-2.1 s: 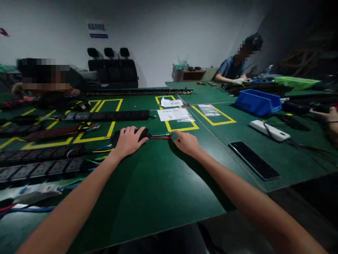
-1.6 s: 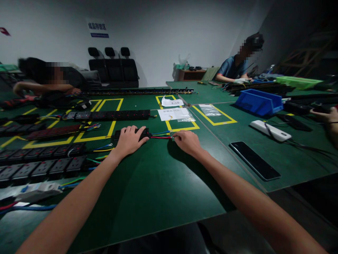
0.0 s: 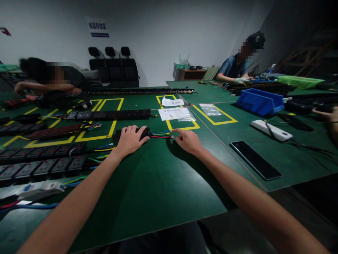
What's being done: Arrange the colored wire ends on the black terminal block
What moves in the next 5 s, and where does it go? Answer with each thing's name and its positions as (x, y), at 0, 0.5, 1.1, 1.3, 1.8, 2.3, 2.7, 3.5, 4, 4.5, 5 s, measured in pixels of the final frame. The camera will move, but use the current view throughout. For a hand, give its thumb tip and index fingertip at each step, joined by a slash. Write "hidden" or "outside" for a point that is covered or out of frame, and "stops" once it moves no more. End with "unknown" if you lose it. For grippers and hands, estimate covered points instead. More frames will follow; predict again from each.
right hand: (178, 137)/(172, 133) (178, 138)/(173, 132) (178, 137)/(174, 139) (178, 138)/(172, 135) (178, 139)/(173, 133) (177, 140)/(171, 136) (175, 141)/(171, 140) (174, 141)/(170, 132) (178, 136)/(175, 132) (176, 139)/(174, 143) (178, 138)/(176, 142)

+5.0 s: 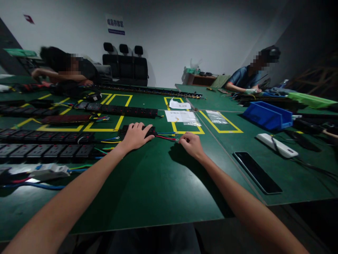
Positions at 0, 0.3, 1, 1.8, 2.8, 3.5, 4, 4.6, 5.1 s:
right hand: (182, 140)/(179, 145) (185, 138)/(181, 136) (183, 137)/(179, 131) (181, 141)/(176, 136) stops

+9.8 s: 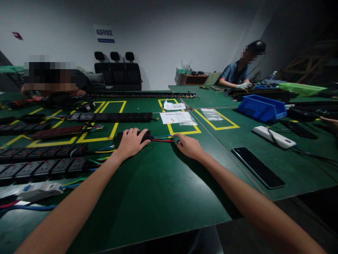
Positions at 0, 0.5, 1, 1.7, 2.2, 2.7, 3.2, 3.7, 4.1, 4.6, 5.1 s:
right hand: (180, 143)/(174, 136) (180, 143)/(174, 136) (180, 143)/(174, 136) (180, 143)/(174, 136) (179, 142)/(175, 133) (179, 143)/(172, 139) (179, 143)/(173, 136) (179, 143)/(175, 143) (176, 145)/(174, 148) (179, 141)/(174, 137) (179, 143)/(174, 139)

